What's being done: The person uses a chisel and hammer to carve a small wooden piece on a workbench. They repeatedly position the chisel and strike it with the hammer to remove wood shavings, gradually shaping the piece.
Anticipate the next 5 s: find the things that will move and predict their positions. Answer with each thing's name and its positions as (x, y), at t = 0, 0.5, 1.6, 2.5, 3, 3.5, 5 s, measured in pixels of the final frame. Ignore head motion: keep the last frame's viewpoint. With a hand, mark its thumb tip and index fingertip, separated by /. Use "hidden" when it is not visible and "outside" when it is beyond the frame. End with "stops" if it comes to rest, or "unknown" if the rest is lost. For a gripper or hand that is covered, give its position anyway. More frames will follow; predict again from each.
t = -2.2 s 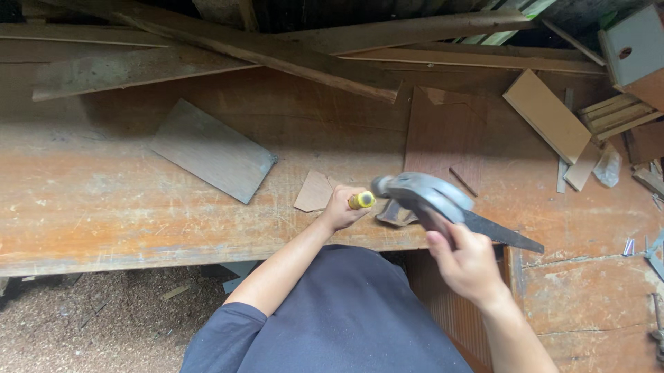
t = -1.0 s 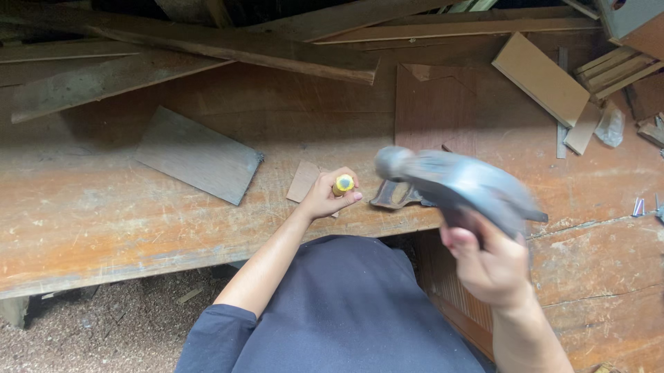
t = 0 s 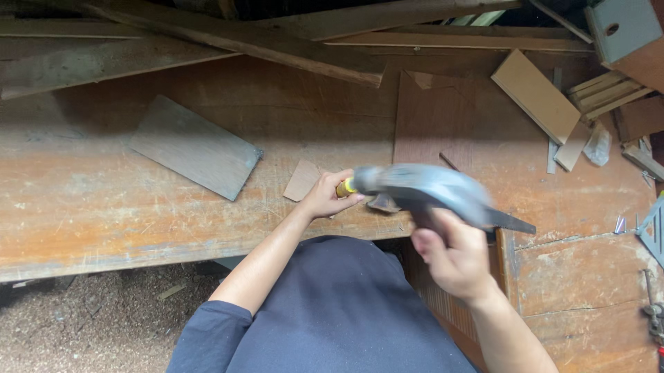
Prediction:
claw hammer with wooden handle: (425, 197) (401, 202) (398, 218) (449, 219) (401, 192) (516, 246) (398, 202)
yellow-handled chisel: (345, 188) (344, 189) (348, 198) (346, 195) (338, 189) (343, 192) (355, 203)
left hand: (362, 198)/(359, 184) (360, 203)/(360, 192) (366, 207)/(361, 199) (360, 200)/(356, 195) (357, 196)/(352, 191) (364, 196)/(351, 195) (368, 207)/(363, 200)
right hand: (418, 228)/(414, 224) (406, 228)/(408, 210) (420, 228)/(411, 210) (421, 223)/(426, 213) (402, 217)/(411, 198) (437, 227)/(440, 223) (395, 224)/(400, 207)

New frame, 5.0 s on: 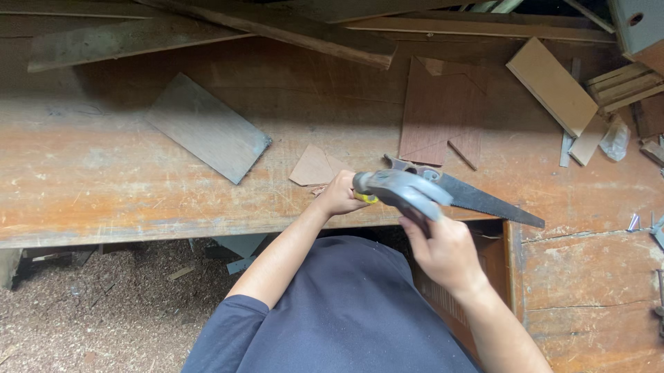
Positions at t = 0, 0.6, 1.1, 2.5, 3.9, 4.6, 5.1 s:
claw hammer with wooden handle: (407, 197) (405, 193) (391, 206) (376, 209) (377, 208) (394, 192) (432, 206)
yellow-handled chisel: (363, 196) (339, 175) (330, 166) (297, 155) (338, 182) (349, 187) (355, 189)
small light wooden piece: (315, 169) (319, 171) (344, 187) (332, 189) (317, 181) stops
left hand: (377, 200)/(372, 193) (362, 184)/(355, 184) (350, 161)/(342, 168) (291, 128)/(289, 137) (358, 191)/(354, 179) (370, 191)/(355, 196) (374, 197)/(364, 193)
right hand: (402, 219)/(408, 202) (405, 218)/(414, 204) (391, 225)/(397, 221) (378, 226)/(382, 214) (378, 224)/(382, 212) (394, 211)/(398, 201) (418, 224)/(419, 211)

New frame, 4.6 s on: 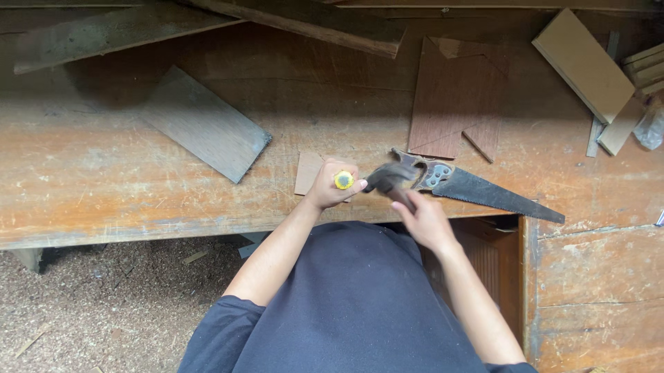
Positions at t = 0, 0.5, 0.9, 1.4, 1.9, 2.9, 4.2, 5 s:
claw hammer with wooden handle: (394, 183) (423, 213) (391, 202) (559, 245) (391, 194) (398, 188) (436, 188) (389, 191)
left hand: (366, 184)/(351, 190) (370, 191)/(360, 187) (365, 188)/(357, 186) (370, 182)/(355, 183) (367, 188)/(365, 179) (362, 185)/(367, 173) (368, 182)/(357, 182) (369, 190)/(366, 181)
right hand: (394, 204)/(399, 193) (406, 232)/(407, 218) (395, 223)/(390, 206) (526, 281)/(531, 257) (391, 215)/(390, 196) (395, 208)/(400, 191) (439, 216)/(427, 221) (389, 212)/(393, 202)

